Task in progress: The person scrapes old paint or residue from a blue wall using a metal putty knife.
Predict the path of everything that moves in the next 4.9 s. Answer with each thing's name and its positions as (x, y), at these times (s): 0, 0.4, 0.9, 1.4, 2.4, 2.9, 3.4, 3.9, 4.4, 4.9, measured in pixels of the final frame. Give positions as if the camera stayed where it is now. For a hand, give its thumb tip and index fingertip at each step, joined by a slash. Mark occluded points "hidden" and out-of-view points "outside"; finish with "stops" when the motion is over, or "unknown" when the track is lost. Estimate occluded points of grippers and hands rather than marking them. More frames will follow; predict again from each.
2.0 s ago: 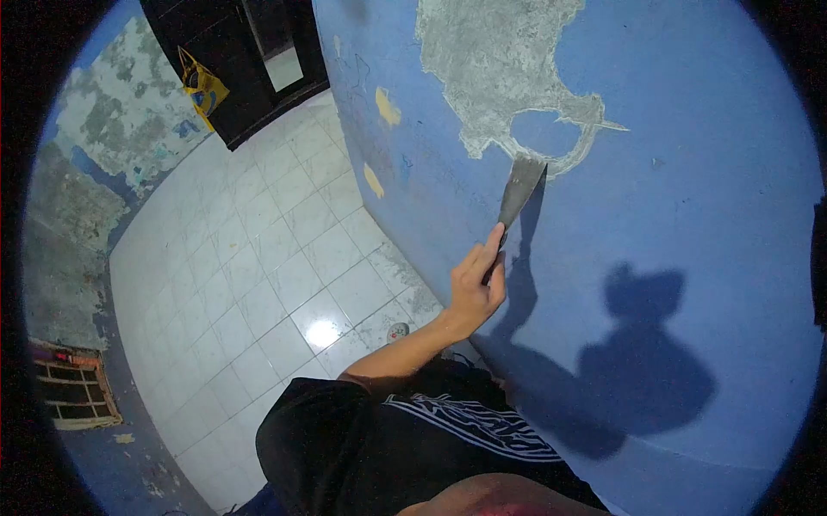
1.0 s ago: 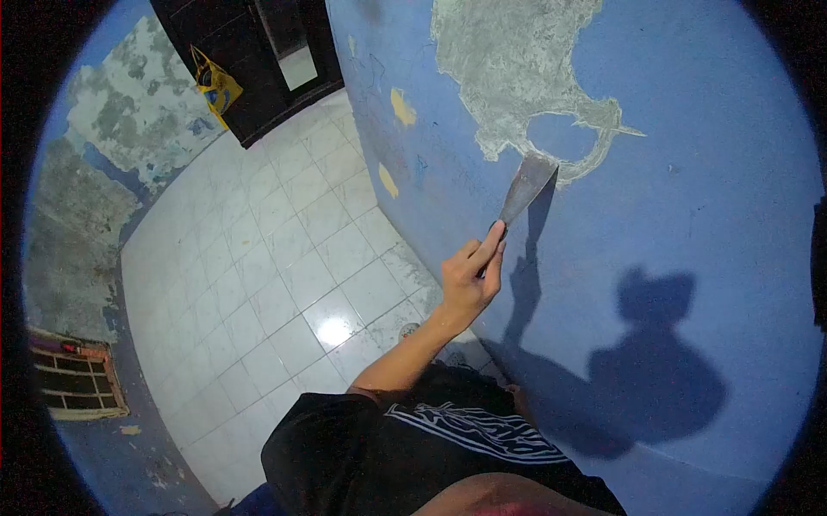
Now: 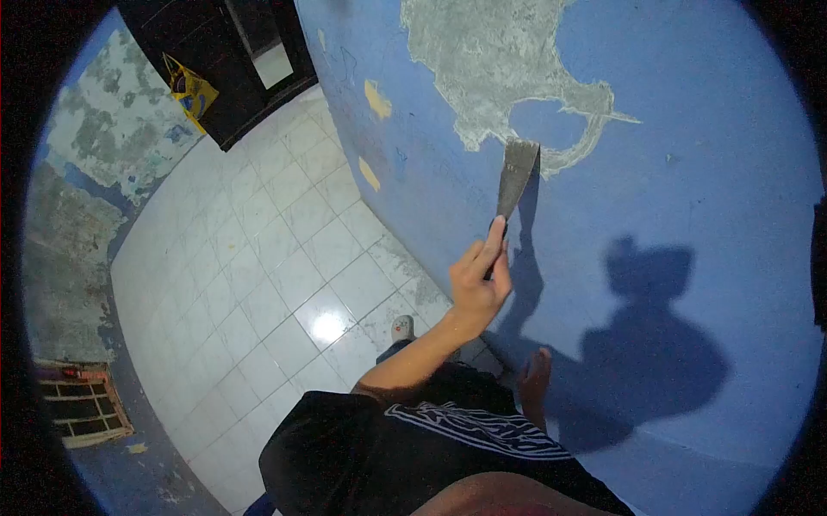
metal putty knife with black handle: (509, 196) (511, 200) (511, 200) (519, 208) (547, 236) (551, 246) (552, 222) (548, 218) (546, 215) (546, 222)
left hand: (500, 245)/(503, 216) (502, 252)/(502, 222) (497, 249)/(498, 220) (497, 258)/(506, 227) (531, 273)/(531, 239) (539, 294)/(537, 264) (542, 281)/(541, 248) (535, 279)/(537, 242) (536, 274)/(536, 238) (528, 275)/(535, 240)
right hand: (528, 363)/(535, 354) (643, 363)/(653, 360) (663, 345)/(687, 350) (664, 347)/(687, 349) (655, 351)/(678, 351) stops

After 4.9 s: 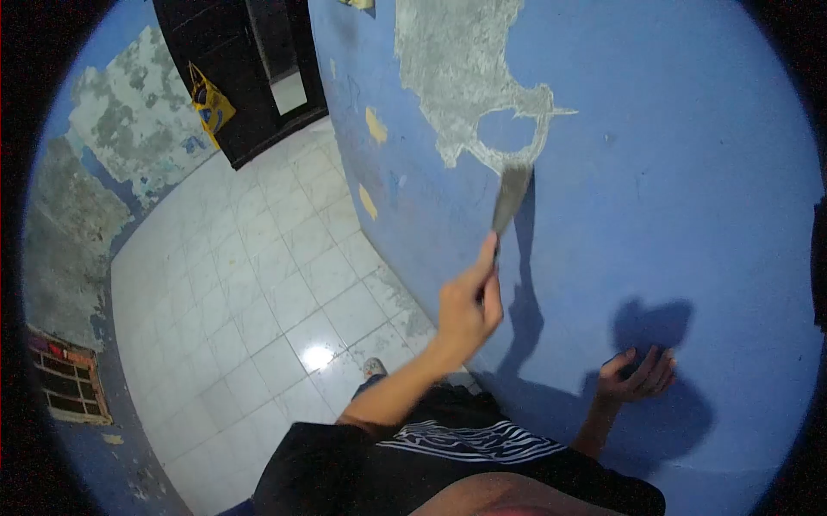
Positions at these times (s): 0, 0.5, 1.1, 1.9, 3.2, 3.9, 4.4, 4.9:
metal putty knife with black handle: (504, 214) (493, 214) (474, 205) (473, 200) (461, 195) (467, 199) (457, 186) (448, 197)
left hand: (490, 267)/(493, 229) (480, 267)/(480, 234) (459, 244)/(454, 222) (458, 241)/(457, 219) (449, 225)/(446, 206) (458, 225)/(456, 204) (443, 219)/(441, 194) (432, 225)/(434, 204)

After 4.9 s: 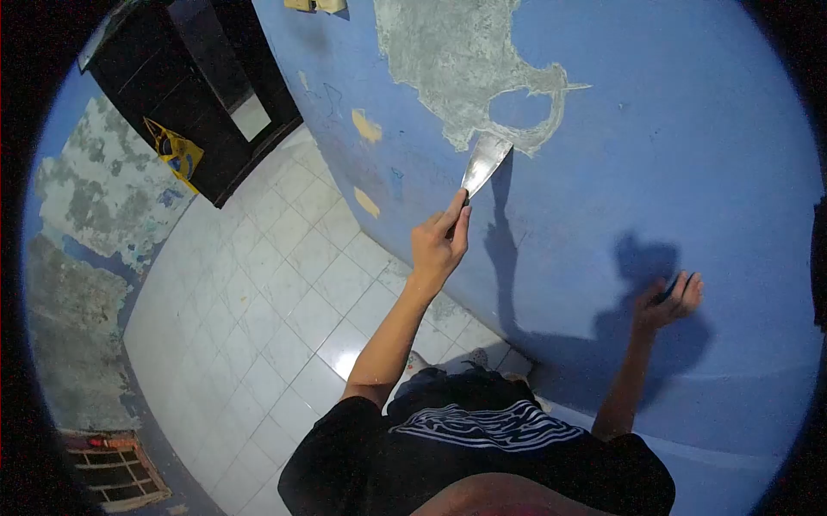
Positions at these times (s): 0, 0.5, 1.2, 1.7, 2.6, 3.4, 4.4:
metal putty knife with black handle: (473, 181) (490, 119) (478, 191) (512, 129) (485, 171) (480, 141) (482, 181)
left hand: (464, 211)/(461, 190) (483, 155)/(481, 130) (466, 219)/(474, 198) (488, 170)/(506, 144) (478, 195)/(485, 165) (470, 170)/(475, 139) (474, 193)/(480, 180)
right hand: (667, 285)/(687, 274) (674, 293)/(697, 276) (672, 286)/(693, 273) (713, 236)/(750, 234) (710, 219)/(739, 209) stops

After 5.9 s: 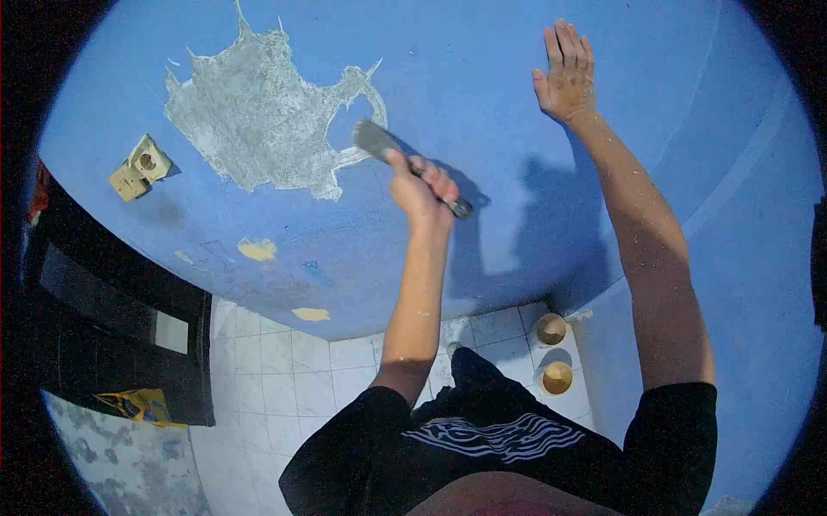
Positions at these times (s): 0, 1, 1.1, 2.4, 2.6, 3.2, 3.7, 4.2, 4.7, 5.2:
metal putty knife with black handle: (406, 164) (429, 167) (415, 158) (419, 162) (410, 165) (418, 168) (421, 180) (398, 185) (408, 199) (415, 202)
left hand: (380, 154)/(415, 168) (412, 157)/(444, 170) (399, 151)/(432, 162) (400, 152)/(435, 163) (395, 152)/(428, 172) (406, 156)/(436, 179) (402, 166)/(432, 184) (383, 173)/(414, 193) (400, 186)/(427, 205) (412, 190)/(433, 209)
right hand: (534, 68)/(546, 29) (531, 67)/(544, 30) (532, 68)/(545, 30) (532, 67)/(544, 37) (557, 229)/(561, 219) (543, 287)/(545, 274) (577, 224)/(559, 217) (622, 332)/(583, 199) (620, 327)/(609, 285) (583, 337)/(579, 304)

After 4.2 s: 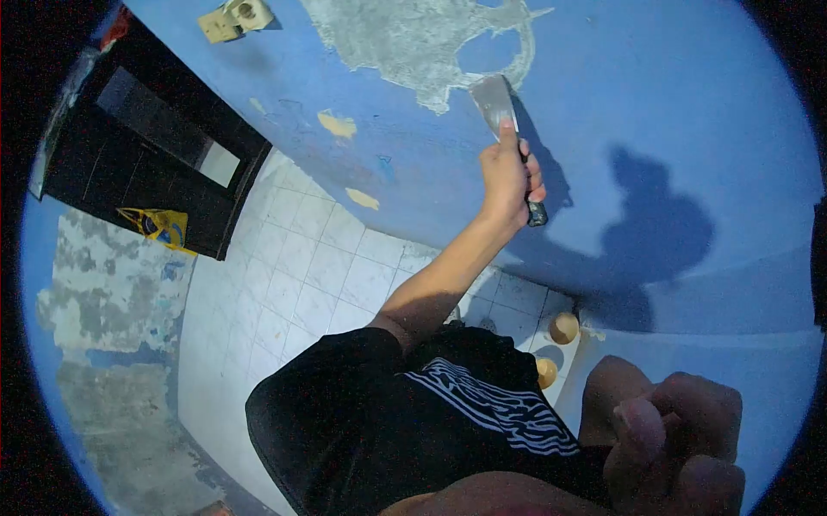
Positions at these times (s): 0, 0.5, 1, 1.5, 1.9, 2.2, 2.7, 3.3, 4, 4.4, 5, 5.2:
metal putty knife with black handle: (512, 139) (514, 156) (518, 161) (513, 127) (536, 120) (524, 95) (529, 120) (530, 129) (535, 122) (524, 81) (532, 124) (530, 119)
left hand: (502, 120)/(523, 155) (513, 139)/(529, 172) (521, 149)/(532, 177) (514, 121)/(530, 153) (531, 110)/(544, 148) (522, 80)/(534, 121) (523, 108)/(536, 137) (520, 132)/(536, 164) (530, 133)/(541, 163) (514, 96)/(529, 132) (523, 136)/(533, 167) (524, 133)/(533, 166)
right hand: (616, 490)/(685, 356) (621, 435)/(641, 395) (592, 436)/(610, 404) (620, 258)/(652, 246) (575, 158)/(594, 126) (565, 120)/(574, 78) (542, 89)/(543, 87) (535, 63)/(524, 77) (540, 56)/(528, 73) (532, 21)/(526, 50) (540, 62)/(534, 87) (539, 56)/(536, 86)

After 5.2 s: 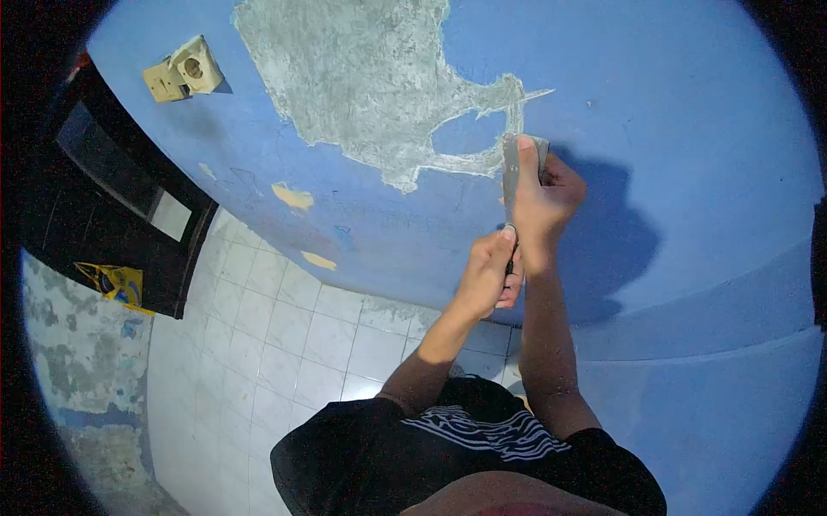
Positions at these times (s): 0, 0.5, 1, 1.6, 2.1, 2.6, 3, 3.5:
metal putty knife with black handle: (512, 212) (516, 210) (518, 207) (512, 196) (512, 194) (513, 182) (510, 180) (511, 189)
left hand: (505, 226)/(514, 260) (510, 224)/(521, 259) (518, 237)/(513, 204) (512, 230)/(510, 195) stops
right hand: (525, 140)/(519, 172) (524, 136)/(528, 175) (531, 136)/(533, 179) (526, 129)/(524, 164) (528, 128)/(526, 162) (529, 120)/(526, 156) (526, 121)/(522, 159) (529, 126)/(527, 161)

